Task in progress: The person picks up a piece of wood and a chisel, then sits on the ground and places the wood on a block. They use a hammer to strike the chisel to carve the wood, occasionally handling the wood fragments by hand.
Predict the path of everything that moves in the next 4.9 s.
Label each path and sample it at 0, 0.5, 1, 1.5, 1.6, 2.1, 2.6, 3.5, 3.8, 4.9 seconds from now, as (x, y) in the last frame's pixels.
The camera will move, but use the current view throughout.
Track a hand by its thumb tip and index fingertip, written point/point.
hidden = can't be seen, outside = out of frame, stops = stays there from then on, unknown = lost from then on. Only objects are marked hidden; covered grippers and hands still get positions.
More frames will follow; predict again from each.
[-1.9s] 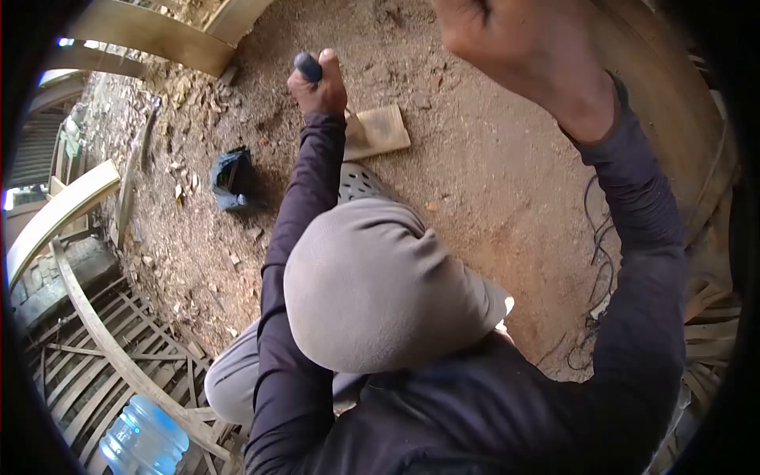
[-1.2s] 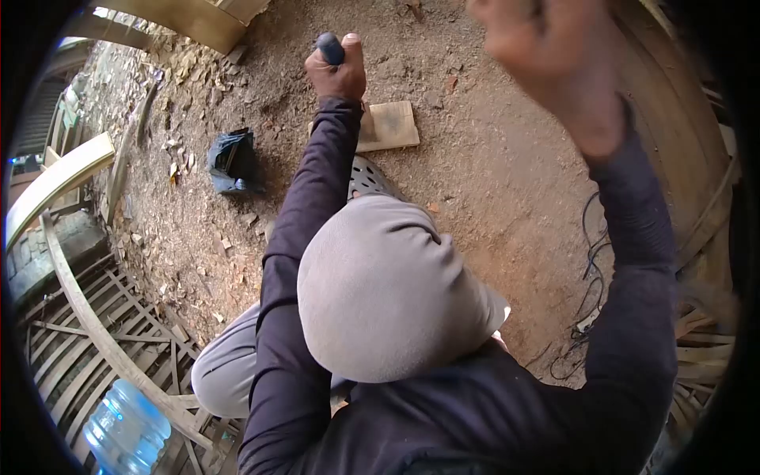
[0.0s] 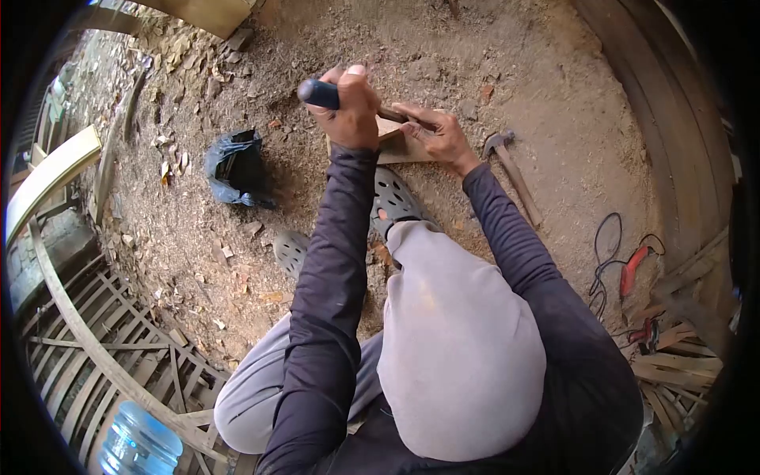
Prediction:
blue-handled chisel: (327, 96) (352, 110) (366, 134) (371, 146) (382, 156) (309, 169) (275, 145) (327, 132) (333, 145) (394, 90)
small wood block: (389, 126) (375, 127) (385, 126) (381, 123) (372, 127) (372, 127) (374, 131) (390, 133) (391, 134) hidden
thin split wood strip: hidden (412, 123) (450, 108) (447, 119) (443, 127) (422, 73) (405, 55) stops
left hand: (353, 68)/(351, 91) (387, 122)/(368, 95) (379, 142)/(367, 123) (407, 146)/(380, 113) (411, 151)/(397, 127) (338, 137)/(319, 124) (284, 98)/(304, 135) (356, 93)/(357, 121) (370, 113)/(358, 139) (428, 82)/(421, 106)
right hand: (402, 128)/(397, 107) (404, 129)/(398, 107) (480, 93)/(466, 83) (484, 106)/(468, 97) (481, 115)/(465, 105) (446, 100)/(465, 74) (390, 138)/(390, 117) (393, 141)/(393, 122) (393, 141)/(394, 122) (510, 178)/(521, 167)

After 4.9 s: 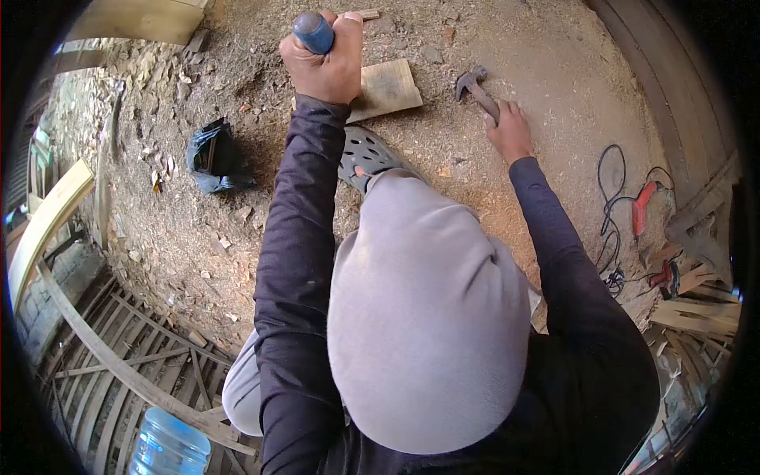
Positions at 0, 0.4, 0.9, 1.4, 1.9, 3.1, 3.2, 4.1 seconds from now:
blue-handled chisel: (316, 34) (322, 31) (332, 25) (311, 28) (319, 28) (251, 145) (255, 151) (262, 135)
claw hammer with wooden handle: (489, 106) (516, 88) outside hidden outside (478, 97) stops
small wood block: hidden hidden hidden hidden hidden (266, 136) (266, 137) (259, 121)
thin split wood strip: hidden hidden hidden hidden hidden (379, 118) (377, 121) outside
left hand: (347, 18)/(347, 42) (354, 14)/(352, 38) (358, 15)/(343, 38) (336, 12)/(333, 38) (348, 11)/(342, 42) (273, 137)/(257, 149) (277, 144)/(258, 156) (287, 136)/(257, 138)
right hand: (490, 115)/(499, 102) (510, 82)/(501, 82) (472, 10)/outside unknown

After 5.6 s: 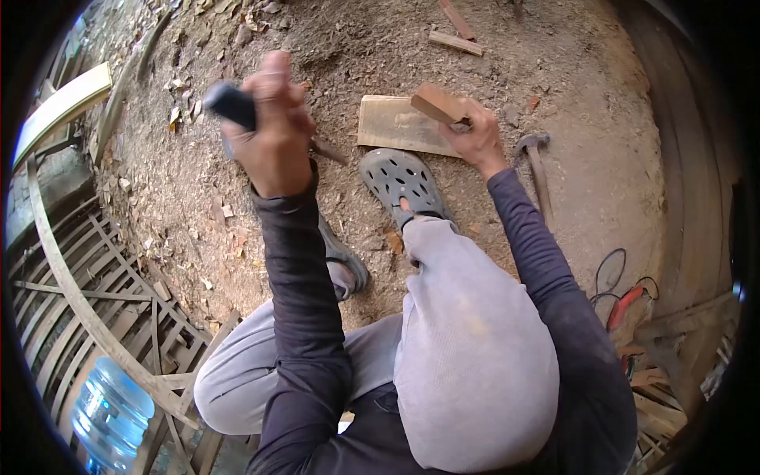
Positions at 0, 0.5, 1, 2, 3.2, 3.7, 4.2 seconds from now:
blue-handled chisel: (240, 108) (416, 112) (360, 80) (358, 90) (464, 64) (484, 73) (472, 65)
claw hammer with wooden handle: (539, 178) (539, 178) (539, 178) (539, 178) (558, 171) (709, 191) hidden
small wood block: (439, 104) (430, 126) (416, 109) (412, 112) hidden hidden hidden
left hand: (280, 57)/(299, 92) (421, 129)/(413, 101) (413, 61)/(396, 72) (403, 66)/(394, 94) (500, 64)/(485, 89) (521, 80)/(498, 95) (512, 72)/(483, 83)
right hand: (443, 124)/(452, 107) (432, 141)/(446, 128) (432, 121)/(436, 102) (435, 123)/(436, 100) (551, 174)/(556, 170) (662, 208)/(658, 147) (716, 261)/(703, 233)

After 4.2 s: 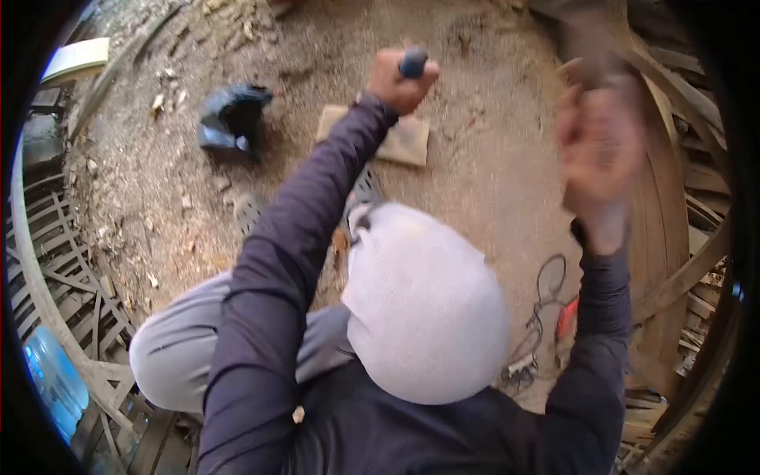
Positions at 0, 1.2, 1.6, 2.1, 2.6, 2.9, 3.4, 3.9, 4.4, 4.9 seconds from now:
blue-handled chisel: (412, 64) (332, 56) (362, 134) (367, 136) (341, 119) (318, 106) (309, 93) (299, 78) (302, 84) (378, 86)
claw hammer with wooden handle: (600, 71) (481, 176) (474, 176) stops
small wood block: hidden (383, 114) (382, 136) (385, 139) (366, 131) (354, 113) (354, 116) (353, 119) (354, 118) hidden
thin split wood strip: hidden (399, 109) (400, 120) (427, 72) (413, 62) stops
left hand: (438, 67)/(419, 78) (364, 57)/(352, 72) (376, 147)/(353, 119) (379, 154)/(359, 123) (358, 118)/(342, 127) (344, 101)/(334, 112) (340, 80)/(328, 86) (330, 60)/(323, 83) (335, 70)/(328, 83) (407, 81)/(389, 97)
right hand: (583, 110)/(565, 100) (479, 183)/(489, 174) (404, 141)/(405, 134) (450, 111)/(453, 97) (373, 147)/(373, 127) (362, 126)/(368, 108) (363, 128)/(368, 112) (363, 129)/(368, 114) (363, 128)/(369, 114) (367, 134)/(368, 115)

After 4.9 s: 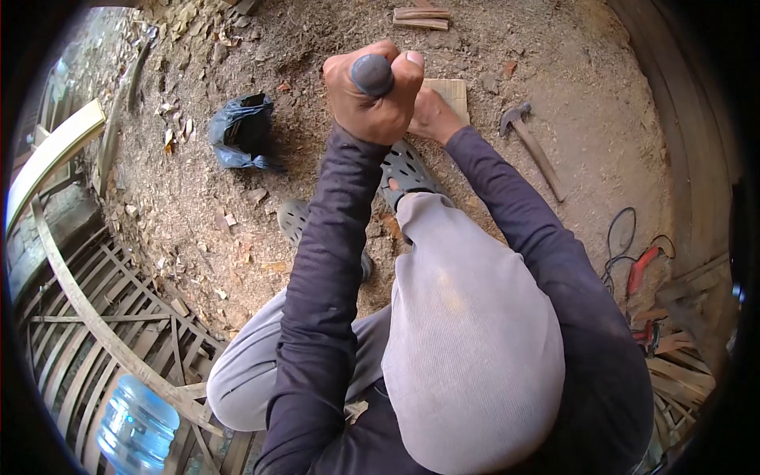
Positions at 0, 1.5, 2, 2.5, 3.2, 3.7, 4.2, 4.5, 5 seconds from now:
blue-handled chisel: (372, 76) (367, 42) (363, 47) (341, 99) (306, 155) (301, 153) (321, 121) (342, 119) (311, 88)
claw hammer with wooden handle: (533, 150) (552, 12) hidden hidden (537, 146) stops
small wood block: hidden hidden hidden hidden (323, 169) (332, 171) (399, 103) (391, 98) (393, 94)
thin split wood strip: hidden hidden hidden (481, 158) (479, 108) outside stops
left hand: (409, 59)/(393, 86) (401, 37)/(392, 54) (394, 37)/(389, 59) (371, 78)/(370, 103) (330, 162)/(295, 149) (331, 160)/(308, 158) (375, 132)/(343, 94) (381, 118)/(362, 97) (348, 74)/(328, 67)
right hand: (392, 114)/(387, 91) (487, 106)/(490, 92) (658, 80)/(652, 69) (683, 98)/(654, 69) (482, 114)/(483, 91) (411, 88)/(420, 50) (414, 122)/(420, 93) (409, 112)/(426, 69) (404, 104)/(400, 83)

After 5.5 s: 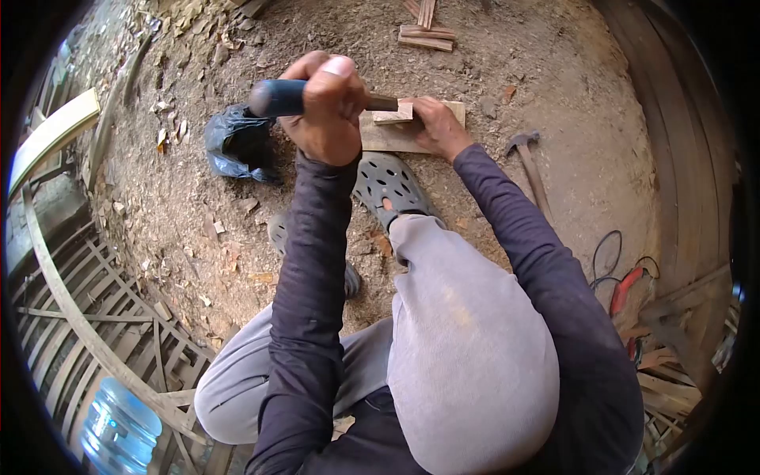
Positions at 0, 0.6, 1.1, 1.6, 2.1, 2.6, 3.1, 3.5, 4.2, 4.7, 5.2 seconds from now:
blue-handled chisel: (287, 99) (323, 111) (347, 66) (377, 98) (417, 79) (418, 76) (406, 78) (401, 64) (404, 62) (378, 101) (331, 150)
claw hammer with wooden handle: (532, 175) (532, 175) (532, 175) (532, 175) (536, 171) hidden (628, 376) hidden hidden (672, 154) (544, 181)
small wood block: (393, 114) (397, 115) (406, 115) hidden hidden hidden hidden hidden hidden hidden (366, 147)
left hand: (335, 62)/(326, 92) (372, 84)/(348, 113) (398, 48)/(398, 68) (428, 80)/(399, 109) (459, 76)/(438, 97) (453, 74)/(441, 95) (446, 69)/(435, 95) (439, 57)/(430, 71) (443, 54)/(428, 78) (409, 90)/(402, 108) (365, 160)/(337, 156)
right hand: (403, 125)/(402, 104) (407, 124)/(402, 104) (406, 125)/(401, 105) (453, 122)/(455, 95) (535, 182)/(547, 174) (589, 198)/(580, 141) (628, 244)/(642, 207) (671, 262)/(674, 228) (678, 217)/(680, 179) (643, 178)/(638, 157) (487, 153)/(491, 126)

